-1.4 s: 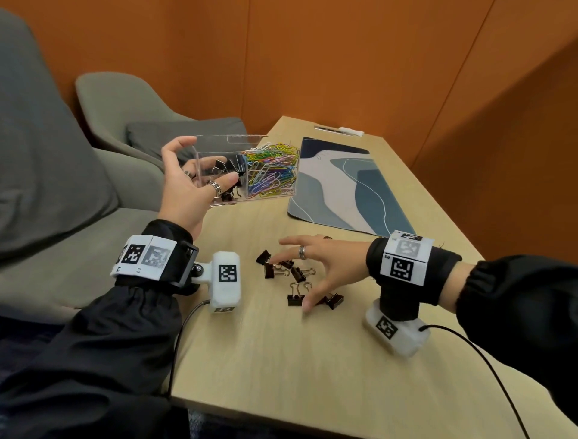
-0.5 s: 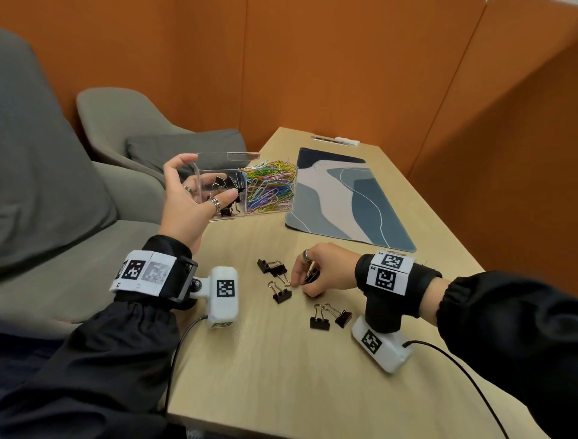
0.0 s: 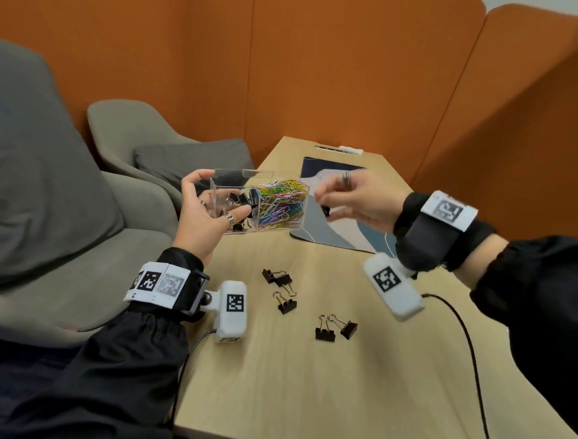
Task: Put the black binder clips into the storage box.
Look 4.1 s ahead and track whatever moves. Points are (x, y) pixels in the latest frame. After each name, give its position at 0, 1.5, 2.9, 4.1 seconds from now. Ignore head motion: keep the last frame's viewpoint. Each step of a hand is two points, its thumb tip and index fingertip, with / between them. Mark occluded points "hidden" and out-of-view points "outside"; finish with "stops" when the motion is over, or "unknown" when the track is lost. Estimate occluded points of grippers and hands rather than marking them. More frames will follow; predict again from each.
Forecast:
black binder clip: (349, 329) (349, 329) (333, 321) hidden
right hand: (318, 201)/(316, 200) (276, 148)/(279, 160) (322, 337)/(310, 322) (311, 342)/(294, 327)

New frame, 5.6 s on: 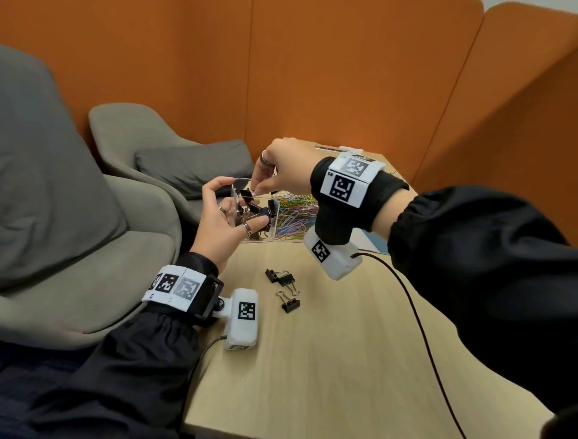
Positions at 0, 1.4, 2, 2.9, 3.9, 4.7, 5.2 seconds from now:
clear plastic storage box: (275, 213) (255, 200) (256, 203) (260, 204) (269, 211) stops
black binder clip: (286, 280) (286, 280) (290, 287) (297, 276) (242, 187) hidden hidden
left hand: (265, 223)/(238, 184) (244, 211)/(211, 178) (248, 213)/(214, 179) (249, 214)/(216, 179) (263, 219)/(231, 181) stops
right hand: (254, 188)/(254, 186) (282, 234)/(284, 241) (282, 300)/(277, 286) (300, 281)/(290, 279) (247, 178)/(255, 176) (253, 154)/(256, 155) (237, 156)/(245, 160)

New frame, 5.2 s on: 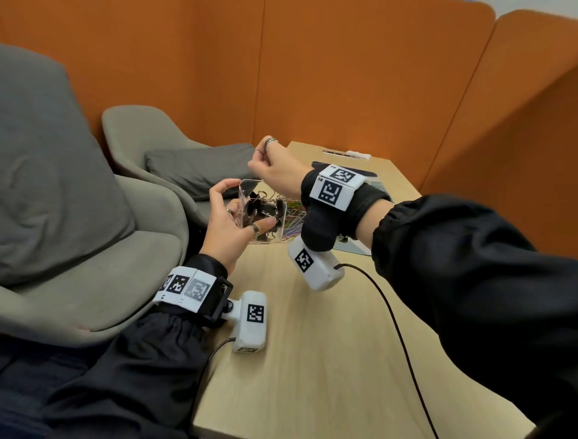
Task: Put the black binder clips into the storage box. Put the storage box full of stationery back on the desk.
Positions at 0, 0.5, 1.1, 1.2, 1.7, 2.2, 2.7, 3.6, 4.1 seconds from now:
clear plastic storage box: (281, 214) (281, 212) (281, 212) (281, 211) (302, 207) (384, 227) (399, 254) (384, 247) (388, 247)
left hand: (273, 225)/(245, 186) (272, 223)/(243, 185) (272, 222)/(243, 185) (271, 221)/(242, 186) (284, 218)/(260, 177) (365, 233)/(350, 193) (384, 263)/(368, 236) (366, 250)/(357, 209) (367, 254)/(351, 209)
right hand: (249, 160)/(258, 164) (257, 178)/(258, 158) (265, 170)/(266, 190) (281, 158)/(272, 178) (358, 195)/(361, 187) (415, 242)/(414, 216) (429, 273)/(434, 245) (411, 259)/(418, 238) (422, 257)/(435, 240)

